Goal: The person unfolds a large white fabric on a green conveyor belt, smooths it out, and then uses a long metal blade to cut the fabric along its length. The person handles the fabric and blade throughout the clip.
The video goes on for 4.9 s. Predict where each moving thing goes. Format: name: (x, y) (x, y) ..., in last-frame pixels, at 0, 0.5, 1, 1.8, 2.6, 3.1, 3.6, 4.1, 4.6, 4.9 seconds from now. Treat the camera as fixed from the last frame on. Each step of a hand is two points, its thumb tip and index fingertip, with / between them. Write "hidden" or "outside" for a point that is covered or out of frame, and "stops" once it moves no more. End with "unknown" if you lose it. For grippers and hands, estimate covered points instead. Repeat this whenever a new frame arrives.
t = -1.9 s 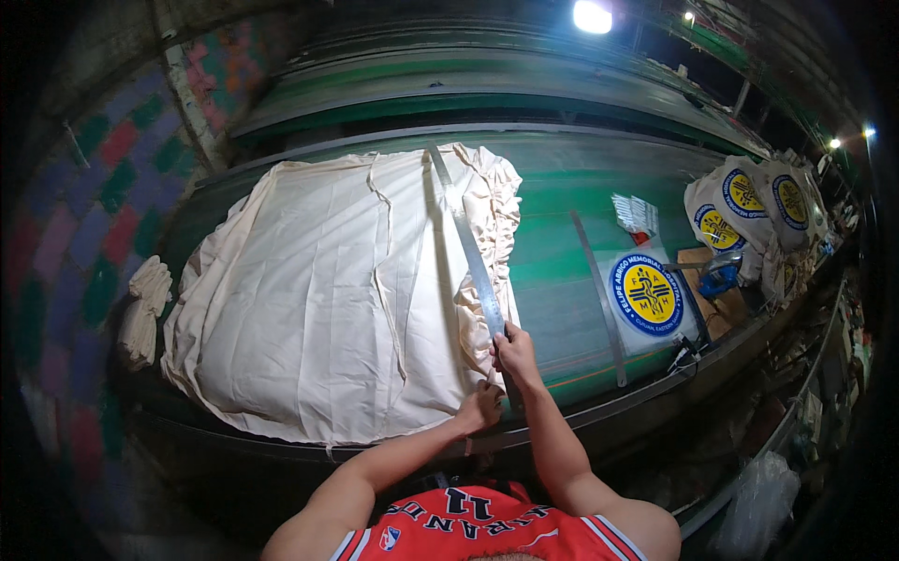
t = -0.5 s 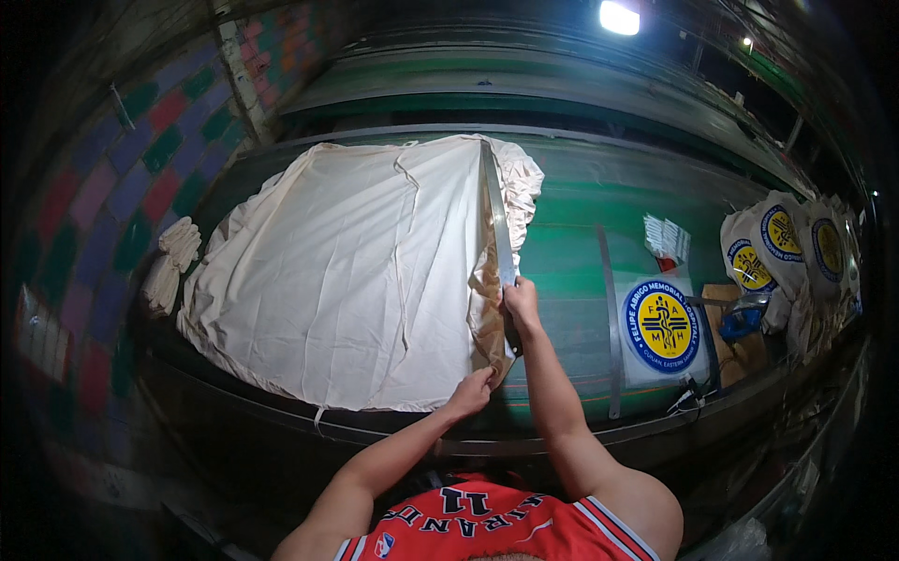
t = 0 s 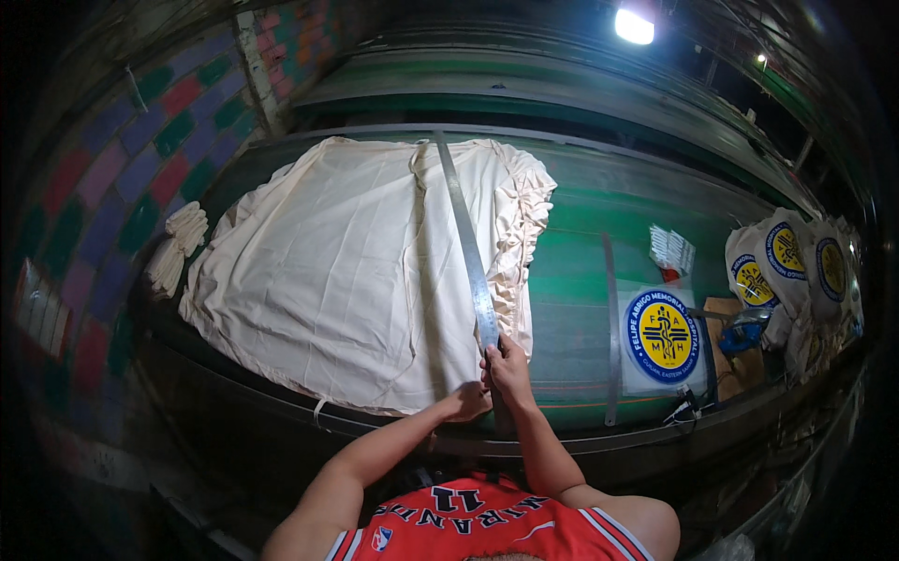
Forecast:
large white fabric sheet: (372, 273) (367, 272) (341, 269) (312, 271) (307, 267) (317, 262) (324, 260) (331, 264) (345, 260) (355, 263)
long metal ruler blade: (473, 264) (460, 272) (411, 267) (383, 262) (382, 244) (380, 218) (385, 211) (390, 230) (427, 258) (464, 237)
left hand: (486, 399)/(489, 395) (408, 326)/(404, 326) (249, 323)/(254, 328) (237, 350)/(241, 351) (239, 331)/(245, 334) (282, 330)/(284, 329) (311, 361)/(314, 358) (324, 379)/(323, 367) (384, 402)/(387, 391) (418, 420)/(423, 407)
right hand: (490, 346)/(486, 340) (477, 355)/(473, 355) (427, 350)/(424, 352) (394, 339)/(391, 339) (391, 304)/(390, 309) (383, 257)/(382, 264) (386, 251)/(387, 253) (396, 278)/(395, 282) (426, 322)/(422, 324) (461, 276)/(458, 280)

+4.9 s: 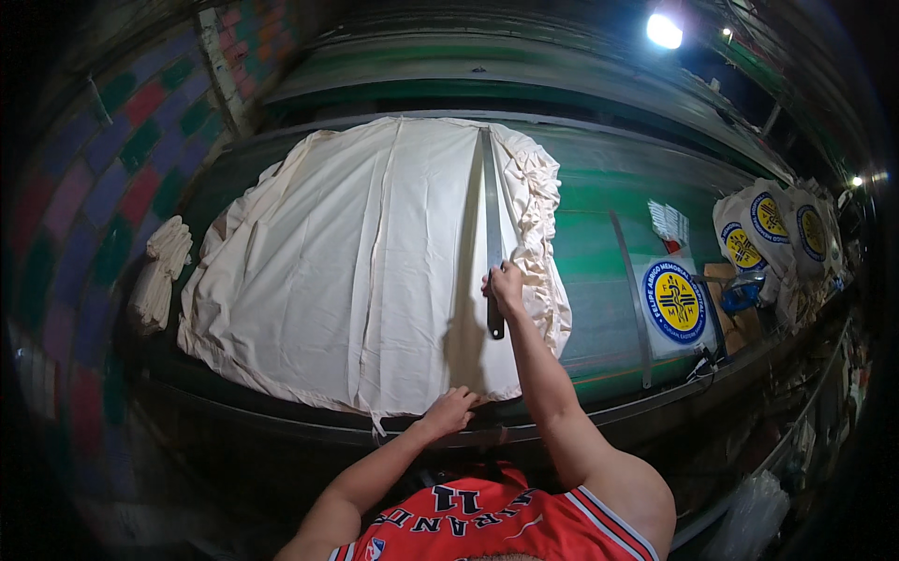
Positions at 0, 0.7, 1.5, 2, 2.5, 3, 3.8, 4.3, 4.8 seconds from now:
long metal ruler blade: (493, 227) (507, 231) (498, 242) (386, 253) (316, 232) (309, 219) (298, 209) (281, 243) (262, 239)
left hand: (471, 414)/(473, 401) (520, 389)/(513, 373) (506, 402)/(510, 398) (364, 399)/(366, 393) (293, 416)/(296, 411) (284, 401)/(288, 398) (281, 373)/(284, 368) (241, 370)/(245, 358) (239, 387)/(244, 384)
right hand: (494, 266)/(490, 271) (509, 274)/(504, 279) (497, 293)/(493, 297) (404, 313)/(401, 319) (329, 266)/(329, 271) (324, 252)/(323, 257) (309, 242)/(308, 247) (293, 295)/(294, 299) (271, 281)/(271, 286)

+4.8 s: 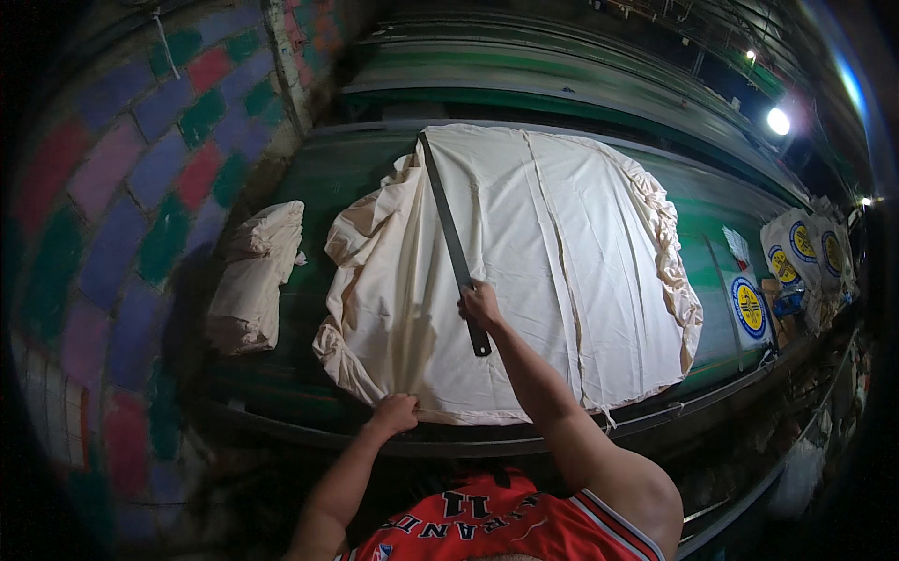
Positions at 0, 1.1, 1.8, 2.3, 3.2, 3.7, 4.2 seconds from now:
long metal ruler blade: (451, 238) (520, 263) (447, 274) (435, 277) (484, 239) (472, 246) (404, 259)
left hand: (413, 413)/(415, 409) (390, 317)/(388, 314) (345, 246)/(345, 251) (323, 239)/(325, 228) (382, 296)/(383, 285) (374, 333)/(367, 317) (369, 340)/(361, 323)
right hand: (464, 287)/(462, 293) (533, 341)/(538, 334) (465, 378)/(466, 372) (464, 387)/(462, 390) (495, 343)/(502, 335) (486, 348)/(493, 321) (420, 353)/(429, 325)

